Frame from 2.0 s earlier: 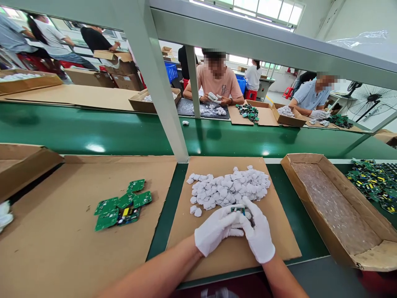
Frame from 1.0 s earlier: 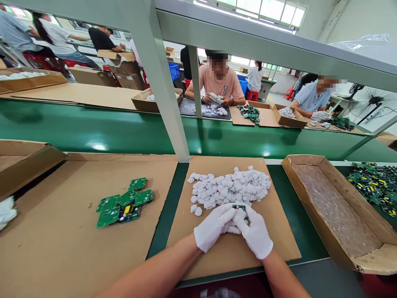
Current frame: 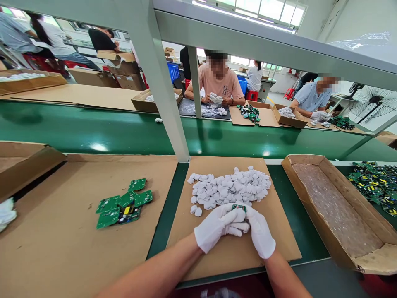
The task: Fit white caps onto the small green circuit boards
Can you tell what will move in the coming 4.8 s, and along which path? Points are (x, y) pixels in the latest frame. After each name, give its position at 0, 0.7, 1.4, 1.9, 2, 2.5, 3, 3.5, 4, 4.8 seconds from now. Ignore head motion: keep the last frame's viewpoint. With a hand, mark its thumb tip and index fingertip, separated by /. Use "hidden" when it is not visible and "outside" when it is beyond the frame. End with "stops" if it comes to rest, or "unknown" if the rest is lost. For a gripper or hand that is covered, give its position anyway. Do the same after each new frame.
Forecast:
small green circuit board: (239, 209) (241, 213) (237, 188) (206, 140) (202, 141) (163, 150) stops
small green circuit board: (138, 185) (138, 185) (138, 185) (138, 185) (138, 185) (138, 185) (137, 179) (234, 217) (246, 225) (245, 223)
left hand: (242, 213)/(246, 216) (241, 212)/(251, 210) (234, 195)/(237, 187) (213, 144)/(211, 142) (211, 147)/(210, 143) (138, 191)/(143, 179) (140, 186)/(146, 176) (233, 212)/(238, 214) (246, 223)/(250, 227) (246, 220)/(250, 225)
right hand: (245, 210)/(235, 202) (239, 213)/(235, 205) (255, 212)/(245, 198) (239, 224)/(232, 209) (242, 224)/(232, 210) (239, 223)/(233, 211) (239, 219)/(234, 209) (251, 215)/(246, 205) (252, 195)/(246, 179) (250, 244)/(249, 217)

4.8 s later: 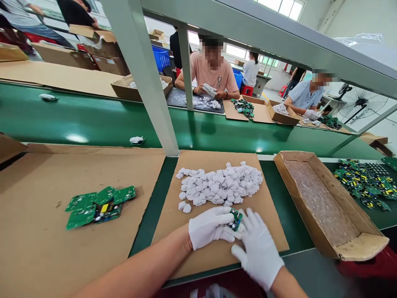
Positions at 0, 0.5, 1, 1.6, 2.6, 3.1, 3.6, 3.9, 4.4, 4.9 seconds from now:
small green circuit board: (235, 219) (234, 218) (234, 216) (233, 209) (229, 209) (233, 210) (235, 211) (235, 216) (232, 211) (233, 212)
white plastic cap: hidden hidden hidden (239, 212) (234, 213) stops
left hand: (236, 216)/(240, 220) (235, 214)/(238, 218) (234, 213)/(239, 214) (236, 216)/(240, 205) (238, 216)/(237, 214) (238, 212)/(238, 215) (232, 208)/(232, 219) (234, 208)/(237, 213) (234, 209)/(234, 217) (235, 213)/(236, 217)
right hand: (240, 238)/(239, 213) (245, 232)/(248, 206) (259, 217)/(258, 206) (243, 216)/(244, 211) (235, 213)/(231, 206) (231, 215)/(238, 193) (228, 219)/(236, 193) (229, 217)/(225, 204) (229, 217)/(233, 194) (231, 215)/(229, 200)

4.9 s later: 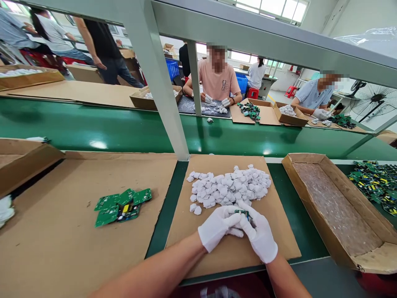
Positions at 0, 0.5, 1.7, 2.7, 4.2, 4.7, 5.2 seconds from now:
left hand: (245, 216)/(246, 220) (245, 214)/(248, 220) (247, 217)/(249, 218) (239, 212)/(244, 214) (245, 214)/(249, 215) (246, 220)/(252, 212) (247, 223)/(249, 218)
right hand: (241, 218)/(238, 203) (238, 219)/(240, 202) (245, 210)/(239, 200) (242, 215)/(238, 199) (244, 210)/(239, 201) (242, 210)/(238, 201) (256, 207)/(245, 197)

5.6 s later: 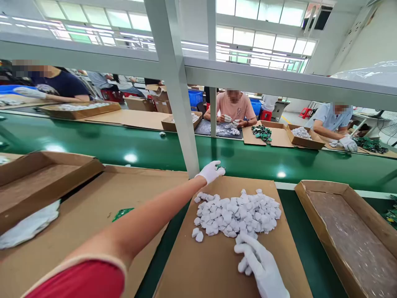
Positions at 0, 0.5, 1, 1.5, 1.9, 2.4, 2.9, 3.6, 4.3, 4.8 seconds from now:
small green circuit board: (220, 167) (97, 172) stops
small green circuit board: (148, 216) (145, 216) (141, 217) (191, 236) (246, 256) (242, 253) (243, 254) (244, 253) (243, 246) (242, 252)
left hand: (226, 170)/(223, 164) (207, 182)/(212, 175) (150, 223)/(161, 209) (202, 229)/(206, 228) (254, 258)/(253, 254) (249, 253)/(247, 254) (250, 257)/(247, 259) (250, 257)/(251, 253) (245, 242)/(252, 237) (248, 253)/(254, 238)
right hand: (246, 245)/(238, 240) (245, 247)/(238, 240) (244, 252)/(239, 240) (243, 256)/(238, 243) (277, 231)/(276, 219) (270, 231)/(275, 225) (270, 230)/(274, 219) (268, 266)/(270, 245) (266, 274)/(271, 242) (263, 283)/(264, 245)

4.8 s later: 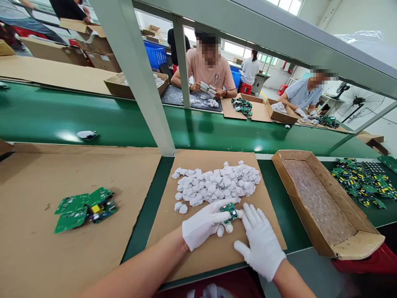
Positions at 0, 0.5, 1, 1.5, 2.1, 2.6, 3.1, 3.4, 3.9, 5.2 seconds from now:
small green circuit board: (229, 213) (229, 211) (229, 208) (229, 208) (229, 208) (225, 205) (229, 207) (228, 207) (227, 208) (227, 212)
white plastic cap: hidden hidden hidden (235, 209) (234, 210) (227, 210) (230, 212) (229, 213) (227, 213) hidden
left hand: (234, 213)/(238, 201) (234, 218)/(238, 201) (235, 219)/(238, 205) (234, 219)/(237, 201) (235, 215)/(241, 205) (236, 208)/(233, 214) (232, 207)/(234, 217) (234, 208)/(234, 217) (235, 211)/(234, 217) (230, 216)/(236, 209)
right hand: (245, 232)/(246, 205) (260, 207)/(259, 195) (255, 205)/(254, 201) (241, 216)/(236, 209) (239, 213)/(235, 204) (234, 216)/(240, 195) (232, 218)/(236, 196) (231, 214)/(227, 209) (227, 217)/(235, 192) (230, 210)/(229, 191)

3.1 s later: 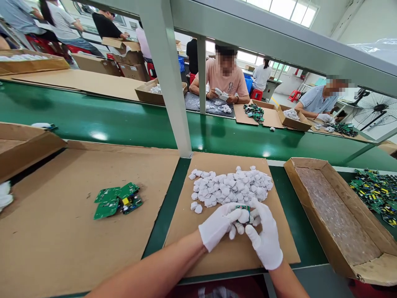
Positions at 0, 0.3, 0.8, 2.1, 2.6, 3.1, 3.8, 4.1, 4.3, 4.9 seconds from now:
left hand: (247, 210)/(248, 221) (248, 212)/(248, 221) (250, 215)/(247, 221) (245, 219)/(250, 213) (248, 214)/(255, 210) (249, 214)/(255, 212) (248, 210)/(251, 219) (249, 211)/(253, 217) stops
right hand: (245, 222)/(250, 200) (244, 218)/(241, 212) (241, 220)/(248, 197) (244, 213)/(243, 195) (245, 211)/(235, 204) (245, 209)/(237, 201) (239, 214)/(236, 213) (248, 208)/(237, 203) stops

